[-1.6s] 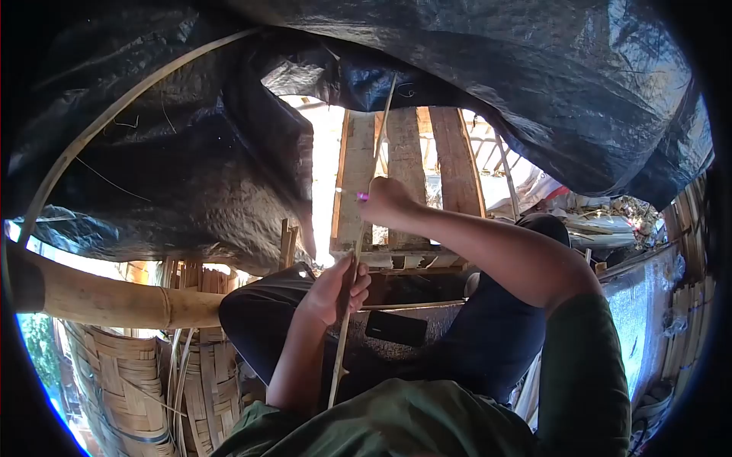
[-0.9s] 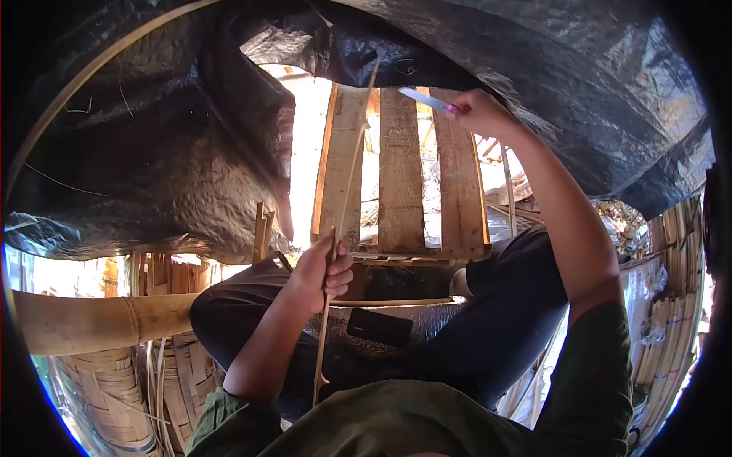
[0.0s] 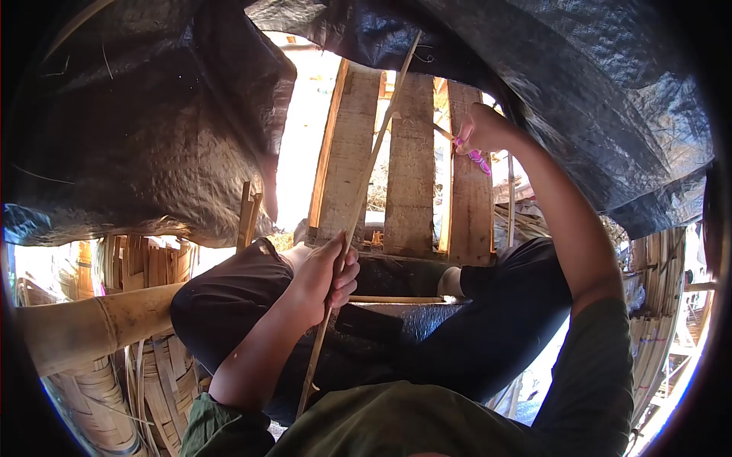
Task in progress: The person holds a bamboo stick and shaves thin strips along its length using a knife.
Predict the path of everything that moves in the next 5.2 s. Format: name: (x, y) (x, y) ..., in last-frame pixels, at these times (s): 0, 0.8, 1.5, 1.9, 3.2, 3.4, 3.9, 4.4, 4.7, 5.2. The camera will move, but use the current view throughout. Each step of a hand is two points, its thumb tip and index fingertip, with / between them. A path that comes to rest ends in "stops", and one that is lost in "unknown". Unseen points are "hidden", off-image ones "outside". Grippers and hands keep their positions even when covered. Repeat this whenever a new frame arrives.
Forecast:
thin bamboo stick: (351, 226) (361, 236) (352, 240) (352, 241) (356, 233) (357, 234) (361, 237) (359, 239) (359, 243) (360, 247)
knife with pink handle: (459, 143) (443, 200) (418, 196) (404, 220) (438, 219) (467, 170) (472, 179) (429, 214) (474, 181) (463, 199)
left hand: (342, 231)/(347, 263) (349, 244)/(353, 278) stops
right hand: (463, 152)/(464, 142) (438, 192)/(442, 188) (421, 198)/(427, 198) (410, 223)/(415, 213) (451, 218)/(447, 208) (480, 183)/(474, 175) (480, 192)/(479, 182) (441, 224)/(443, 216) (486, 187)/(487, 186) (471, 202)/(471, 191)

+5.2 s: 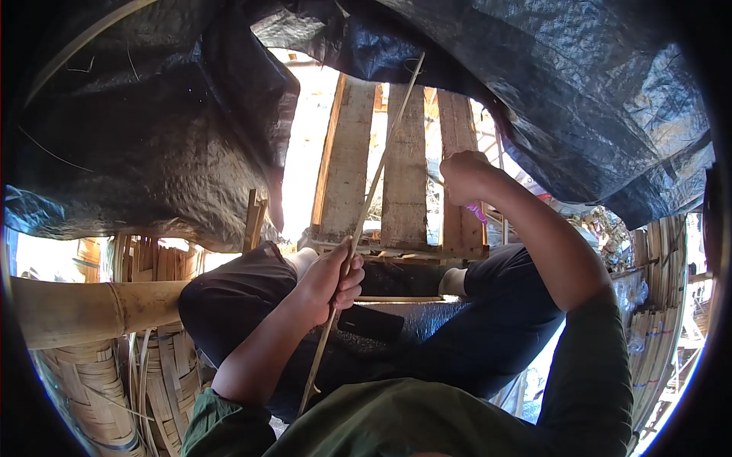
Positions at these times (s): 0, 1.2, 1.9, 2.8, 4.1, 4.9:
thin bamboo stick: (358, 232) (364, 243) (370, 238) (372, 238) (367, 242) (367, 234)
knife with pink handle: (453, 192) (403, 190) (381, 222) (381, 218) (392, 191) (378, 204)
left hand: (349, 237)/(352, 268) (358, 244)/(360, 272) (360, 240)/(365, 265) (361, 241)/(368, 264) (361, 245)/(364, 262) (356, 243)/(359, 265)
right hand: (459, 193)/(460, 184) (404, 197)/(427, 206) (382, 205)/(401, 227) (390, 205)/(408, 223) (397, 181)/(414, 199) (395, 190)/(412, 207)

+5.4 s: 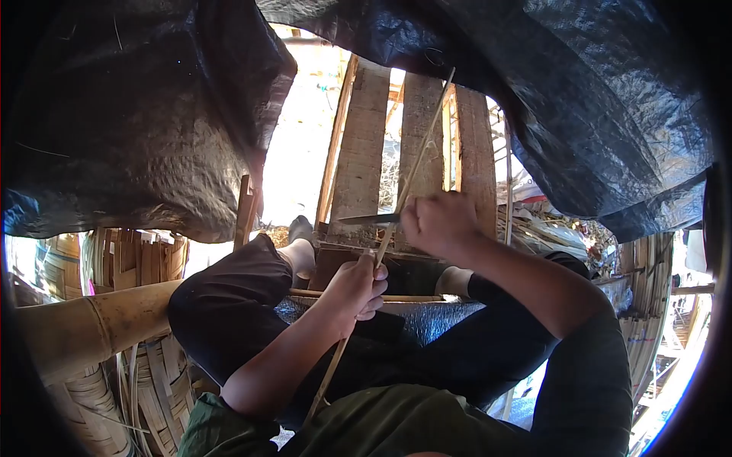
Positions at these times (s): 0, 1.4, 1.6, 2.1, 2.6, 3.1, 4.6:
knife with pink handle: (391, 218) (403, 216) (435, 163) (402, 210) (423, 204) (434, 184) (404, 232)
right hand: (411, 203)/(427, 217) (428, 190)/(443, 204) (451, 161)/(460, 179) (431, 194)/(450, 215) (438, 198)/(453, 205) (448, 177)/(459, 201) (420, 221)/(433, 239)

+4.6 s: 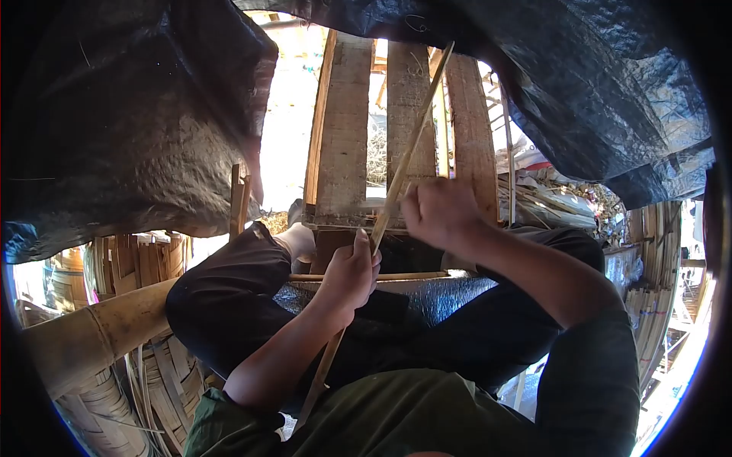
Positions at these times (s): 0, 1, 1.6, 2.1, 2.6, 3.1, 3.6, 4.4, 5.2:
thin bamboo stick: (380, 228) (381, 228) (381, 227) (381, 232) (380, 230) (377, 230) (373, 239) stops
knife with pink handle: (395, 206) (429, 134) (408, 173) (384, 218) (419, 142) (397, 188) (386, 207) (414, 163) (413, 170)
left hand: (363, 229)/(372, 263) (367, 234)/(372, 265) (371, 255)/(368, 272) (373, 265)/(364, 280) (376, 270)/(357, 279) (375, 271)/(351, 278) (369, 273)/(354, 276) (363, 272)/(353, 281) (364, 265)/(359, 285)
right hand: (409, 192)/(427, 211) (443, 132)/(456, 149) (419, 160)/(435, 181) (406, 189)/(428, 212) (430, 145)/(444, 168) (419, 173)/(429, 198) (405, 185)/(421, 202) (423, 155)/(432, 172) (419, 151)/(431, 174)

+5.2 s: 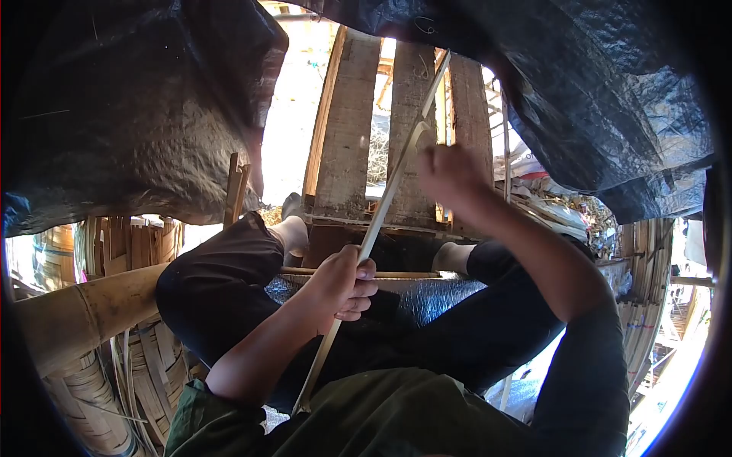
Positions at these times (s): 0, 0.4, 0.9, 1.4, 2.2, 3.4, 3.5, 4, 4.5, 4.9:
knife with pink handle: (414, 167) (386, 184) (382, 203) (404, 184) (380, 206) (411, 158) (403, 167) (420, 140) (430, 132) (435, 125)
left hand: (362, 257)/(357, 275) (358, 239)/(359, 263) stops
right hand: (422, 148)/(432, 172) (408, 168)/(425, 185) (401, 191)/(418, 206) (415, 169)/(431, 190) (404, 193)/(424, 212) (409, 164)/(428, 176) (405, 175)/(425, 189) (419, 143)/(442, 162) (429, 132)/(452, 152) (432, 130)/(453, 152)

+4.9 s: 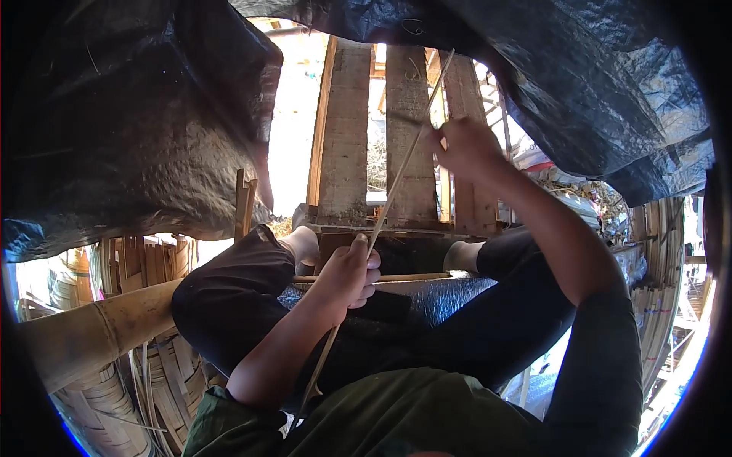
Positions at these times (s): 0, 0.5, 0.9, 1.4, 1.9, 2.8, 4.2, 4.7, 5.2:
thin bamboo stick: (376, 231) (376, 229) (375, 228) (377, 224) (393, 230) (375, 219) (356, 186) (368, 196) (378, 200)
knife with pink handle: (428, 127) (417, 144) (437, 116) (487, 103) (465, 106) (514, 57) (455, 110) (459, 128) (485, 151)
right hand: (426, 131)/(449, 152) (415, 149)/(439, 169) (441, 121)/(459, 141) (466, 105)/(492, 134) (444, 127)/(469, 135) (501, 82)/(506, 75) (462, 114)/(467, 115) (464, 143)/(469, 136) (490, 166)/(496, 166)

